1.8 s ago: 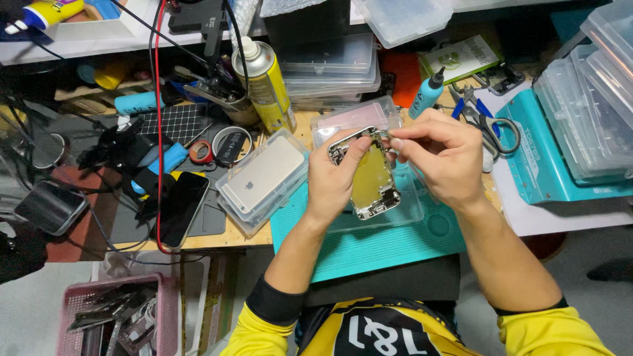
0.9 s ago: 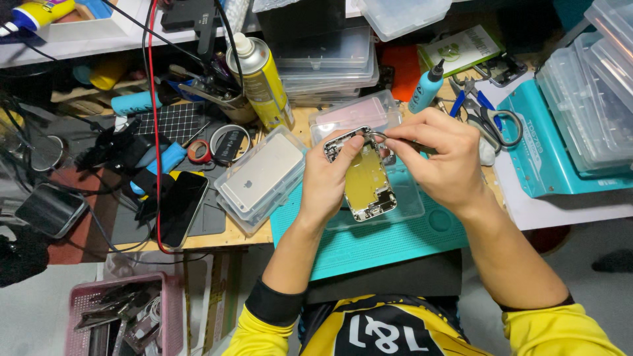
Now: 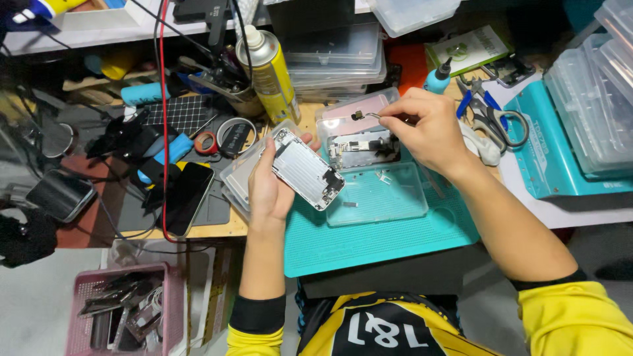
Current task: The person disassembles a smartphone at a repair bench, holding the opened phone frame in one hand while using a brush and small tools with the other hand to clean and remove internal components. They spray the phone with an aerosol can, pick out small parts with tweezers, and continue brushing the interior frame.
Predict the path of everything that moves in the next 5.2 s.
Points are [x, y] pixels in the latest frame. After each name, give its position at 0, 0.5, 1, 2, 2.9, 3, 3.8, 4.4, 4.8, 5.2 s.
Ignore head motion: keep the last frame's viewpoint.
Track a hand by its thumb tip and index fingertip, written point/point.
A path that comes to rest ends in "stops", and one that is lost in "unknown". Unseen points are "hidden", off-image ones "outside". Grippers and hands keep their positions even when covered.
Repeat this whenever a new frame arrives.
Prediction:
opened silver phone frame: [305, 169] [293, 177] [302, 175] [363, 150] [396, 160] [388, 155] [353, 156] [356, 168] stops
metal tweezers: [390, 117] hidden hidden [430, 178] [430, 178] [430, 178] hidden hidden hidden hidden
brass-handled precision screwdriver: hidden [435, 157] [435, 157] [435, 157] [441, 150] [451, 126] [374, 151] [370, 145] stops
left hand: [267, 138]/[297, 133] [281, 170]/[280, 142] [294, 166]/[293, 140] [367, 137]/[362, 109] [390, 154]/[392, 127] [381, 147]/[382, 124] [337, 144]/[344, 134] [337, 144]/[340, 132] [339, 145]/[344, 139] [336, 142]/[340, 139]
right hand: [384, 120]/[383, 114] [355, 127]/[353, 122] [355, 139]/[346, 126] [440, 134]/[445, 120] [441, 155]/[447, 155] [450, 130]/[453, 136] [373, 157]/[369, 145] [366, 150]/[363, 138] stops

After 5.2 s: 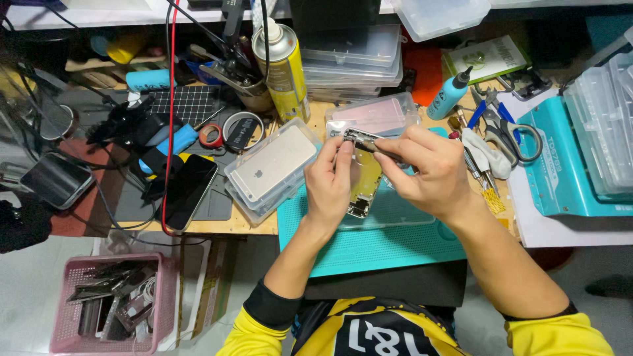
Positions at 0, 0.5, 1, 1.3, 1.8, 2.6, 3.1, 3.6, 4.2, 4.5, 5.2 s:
opened silver phone frame: [363, 174] [372, 176] [386, 169] [383, 168] [378, 165] [379, 168] [379, 168] [378, 171] [350, 154] [335, 143] [333, 149]
brass-handled precision screwdriver: [383, 151] [398, 151] [423, 147] [418, 142] [405, 139] [401, 138] [400, 139] [398, 140] [459, 140] [454, 134] [399, 161]
left hand: [347, 145]/[351, 142] [361, 143]/[360, 138] [378, 142]/[369, 115] [376, 141]/[369, 117] [370, 136]/[363, 120] [370, 136]/[368, 123] [369, 140]/[366, 123] [368, 144]/[366, 125] [339, 135]/[334, 112] [326, 135]/[315, 105] [326, 139]/[314, 109]
right hand: [381, 154]/[381, 145] [386, 156]/[398, 139] [402, 143]/[412, 143] [400, 142]/[414, 140] [400, 136]/[412, 131] [405, 133]/[406, 137] [404, 136]/[401, 143] [403, 138]/[399, 140] [452, 142]/[449, 134] [439, 139]/[435, 133] [389, 165]/[393, 167]

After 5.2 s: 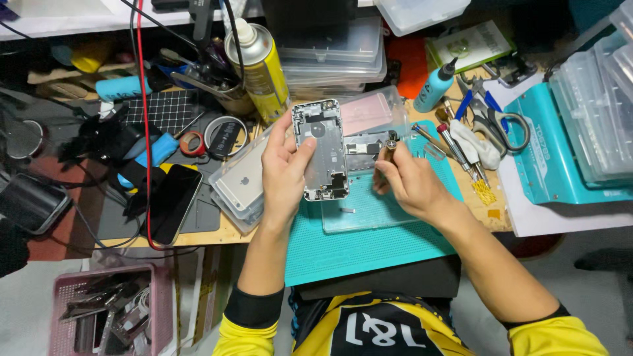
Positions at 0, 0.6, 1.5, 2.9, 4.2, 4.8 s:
opened silver phone frame: [320, 150] [355, 162] [339, 167] [340, 168] [351, 167] [350, 165]
brass-handled precision screwdriver: [388, 158] [395, 139] [361, 160] [371, 153] [380, 147] [371, 144]
left hand: [312, 141]/[297, 109] [346, 146]/[342, 116] [321, 147]/[317, 127] [328, 147]/[318, 127] [338, 152]/[332, 128] [337, 151]/[329, 126]
right hand: [379, 162]/[383, 164] [401, 147]/[406, 140] [351, 163]/[353, 152] [353, 149]/[357, 144] [365, 151]/[368, 143] [367, 142]/[365, 144]

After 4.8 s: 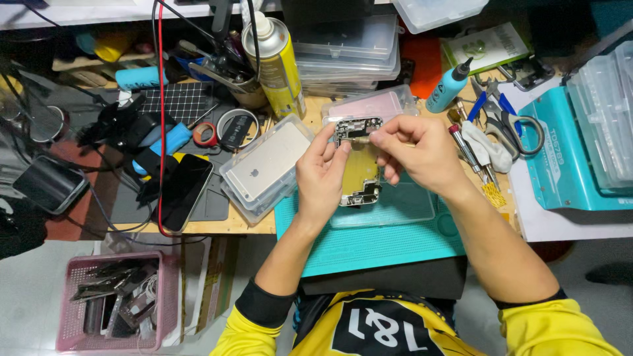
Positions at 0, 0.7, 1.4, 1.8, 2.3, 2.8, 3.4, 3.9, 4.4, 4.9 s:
opened silver phone frame: [359, 162] [327, 154] [283, 172] [270, 181] [309, 175] [320, 173] [252, 201] [249, 203] [245, 202] [251, 198]
brass-handled precision screwdriver: [381, 141] [434, 136] [334, 82] [302, 42] [383, 25] [419, 14] [223, 86] [224, 76] [187, 98] [189, 84]
yellow aerosol can: [274, 69] [274, 69] [274, 69] [275, 69] [331, 64] [350, 63] [197, 92] [203, 81] [166, 80] [171, 80]
left hand: [347, 147]/[339, 122] [313, 144]/[297, 115] [266, 165]/[248, 140] [252, 173]/[235, 149] [294, 165]/[279, 135] [304, 160]/[303, 143] [229, 196]/[223, 182] [226, 199]/[219, 186] [222, 197]/[216, 184] [227, 192]/[222, 179]
right hand: [377, 139]/[375, 142] [422, 154]/[418, 146] [316, 89]/[321, 69] [263, 65]/[293, 33] [325, 36]/[353, 8] [356, 55]/[384, 1] [188, 88]/[193, 29] [201, 77]/[208, 37] [166, 98]/[155, 43] [166, 88]/[153, 29]

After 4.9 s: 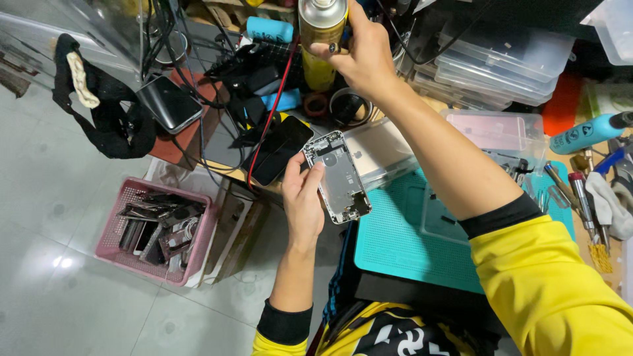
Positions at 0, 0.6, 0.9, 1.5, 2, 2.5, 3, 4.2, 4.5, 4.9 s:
opened silver phone frame: [337, 177] [349, 175] [386, 174] [495, 197] [495, 192] [480, 188] [478, 189] [474, 182] [471, 181] [467, 179]
brass-handled precision screwdriver: [333, 48] [395, 77] [422, 90] outside [566, 207] [527, 197] [519, 195] [509, 186] [502, 184] [497, 181]
left hand: [318, 165]/[316, 150] [332, 160]/[330, 146] [375, 154]/[375, 137] [496, 185]/[502, 150] [496, 178]/[496, 146] [474, 175]/[481, 144] [470, 176]/[478, 144] [466, 170]/[472, 136] [462, 169]/[466, 135] [457, 168]/[462, 134]
right hand: [310, 46]/outside [320, 61]/outside [406, 85]/[412, 67] outside [549, 207]/[554, 195] [510, 195]/[518, 183] [503, 194]/[511, 179] [494, 184]/[503, 173] [489, 180]/[492, 170] [484, 180]/[485, 169]

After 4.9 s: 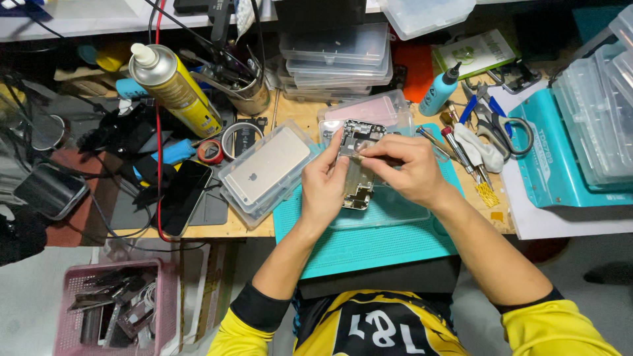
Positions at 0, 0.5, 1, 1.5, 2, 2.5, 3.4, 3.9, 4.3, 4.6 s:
opened silver phone frame: [359, 165] [353, 165] [354, 166] [346, 168] [347, 166] [346, 163] [314, 154] [336, 157] [368, 161] [392, 162]
brass-handled precision screwdriver: [377, 159] [371, 160] [371, 162] [363, 164] [365, 163] [406, 152] [383, 154] [399, 139] [399, 113] [412, 137]
left hand: [346, 159]/[341, 127] [340, 161]/[334, 130] [339, 157]/[333, 133] [328, 168]/[322, 135] [330, 167]/[323, 134] [334, 156]/[327, 130] [298, 150]/[291, 127] [323, 152]/[318, 129] [353, 154]/[352, 128] [379, 157]/[379, 129]
right hand: [367, 162]/[364, 153] [360, 164]/[361, 150] [361, 161]/[359, 155] [351, 167]/[349, 155] [356, 168]/[354, 157] [395, 153]/[397, 146] [373, 160]/[377, 161] [392, 140]/[385, 143] [397, 117]/[395, 121] [391, 142]/[399, 138]

